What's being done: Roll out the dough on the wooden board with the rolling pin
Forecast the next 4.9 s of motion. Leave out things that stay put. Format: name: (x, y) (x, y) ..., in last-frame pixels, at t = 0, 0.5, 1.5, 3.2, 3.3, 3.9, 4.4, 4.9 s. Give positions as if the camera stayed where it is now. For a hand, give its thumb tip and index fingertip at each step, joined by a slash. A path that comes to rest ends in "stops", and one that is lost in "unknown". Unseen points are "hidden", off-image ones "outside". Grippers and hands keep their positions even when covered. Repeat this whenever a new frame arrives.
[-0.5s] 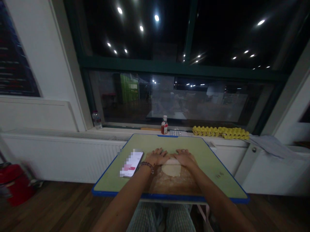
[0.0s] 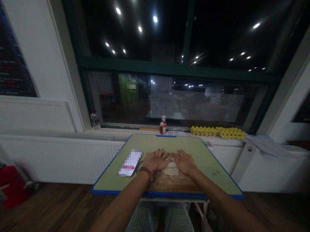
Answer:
left hand: (171, 160)/(168, 155) (171, 160)/(169, 153) (168, 160)/(168, 152) (168, 156)/(168, 150) (168, 156)/(166, 149) (169, 158)/(169, 152) (166, 154)/(165, 151) (168, 157)/(167, 149)

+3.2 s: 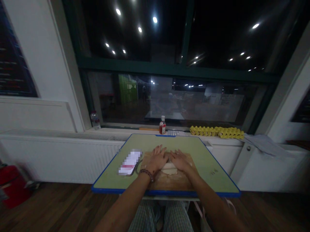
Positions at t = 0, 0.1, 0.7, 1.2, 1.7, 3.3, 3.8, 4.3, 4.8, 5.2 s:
wooden rolling pin: (168, 166) (168, 165) (169, 166) (168, 165) (169, 166) (169, 166) (168, 160) stops
left hand: (167, 155)/(167, 149) (167, 155)/(165, 148) (168, 157)/(168, 151) (165, 153)/(164, 150) (167, 156)/(166, 149) (169, 158)/(168, 157) (166, 149)/(164, 147) stops

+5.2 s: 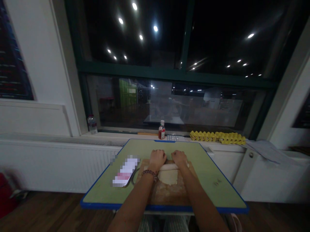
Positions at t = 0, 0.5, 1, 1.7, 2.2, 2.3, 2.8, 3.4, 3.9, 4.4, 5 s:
wooden rolling pin: (168, 167) (168, 167) (168, 168) (171, 168) (180, 162) (180, 162) (179, 162) (179, 162) (179, 162) (176, 165) (169, 169)
flat piece of dough: (168, 175) (168, 175) (168, 175) (168, 175) (168, 176) (169, 176) (168, 176) (167, 176) (165, 169) (166, 172) (166, 172)
left hand: (166, 157)/(163, 155) (167, 158)/(164, 155) (167, 158)/(164, 157) (163, 159)/(165, 156) (171, 176)/(172, 166) (172, 181)/(173, 167) (171, 181)/(172, 166) (171, 173)/(168, 168) (162, 158)/(162, 154) (158, 153)/(159, 152) (165, 162)/(164, 155)
right hand: (172, 156)/(175, 154) (171, 156)/(174, 154) (170, 160)/(172, 158) (170, 168)/(169, 163) (177, 162)/(178, 159) (176, 162)/(178, 160) (176, 163)/(178, 160) (176, 163)/(177, 161) (176, 162)/(177, 159) (172, 166)/(172, 161) (171, 164)/(170, 164)

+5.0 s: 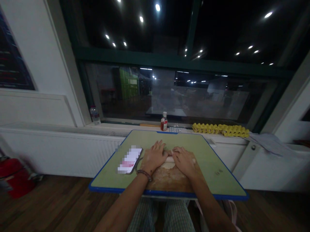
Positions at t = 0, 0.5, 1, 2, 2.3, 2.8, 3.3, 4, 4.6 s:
wooden rolling pin: (171, 159) (171, 159) (170, 160) (172, 162) (169, 162) (170, 163) (168, 165) (170, 166) (169, 163)
left hand: (167, 152)/(166, 145) (166, 154)/(166, 148) (165, 155)/(163, 146) (168, 162)/(168, 152) (159, 157)/(161, 151) (159, 157)/(161, 152) (156, 157)/(162, 149) (160, 161)/(166, 151) (161, 155)/(162, 148)
right hand: (173, 154)/(172, 154) (171, 151)/(172, 148) unknown

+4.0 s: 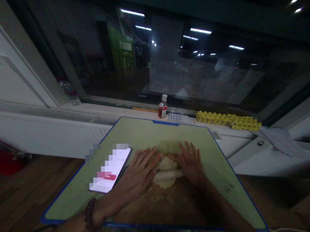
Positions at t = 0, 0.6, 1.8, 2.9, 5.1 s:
wooden rolling pin: (167, 175) (166, 169) (165, 171) (169, 181) hidden
left hand: (154, 171)/(163, 156) (156, 158)/(158, 146) (156, 160)/(158, 147) (156, 175)/(162, 158) (173, 183)/(172, 164)

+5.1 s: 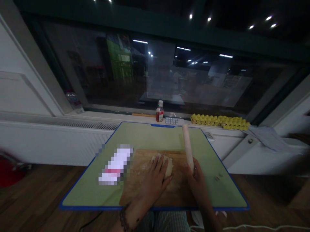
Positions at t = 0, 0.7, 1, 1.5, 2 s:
flat piece of dough: (162, 166) (157, 162) (157, 162) (158, 158) (165, 173)
left hand: (170, 177)/(168, 161) (154, 176)/(160, 171) (158, 174)/(158, 162) (152, 167)/(159, 161) (157, 172)/(165, 174)

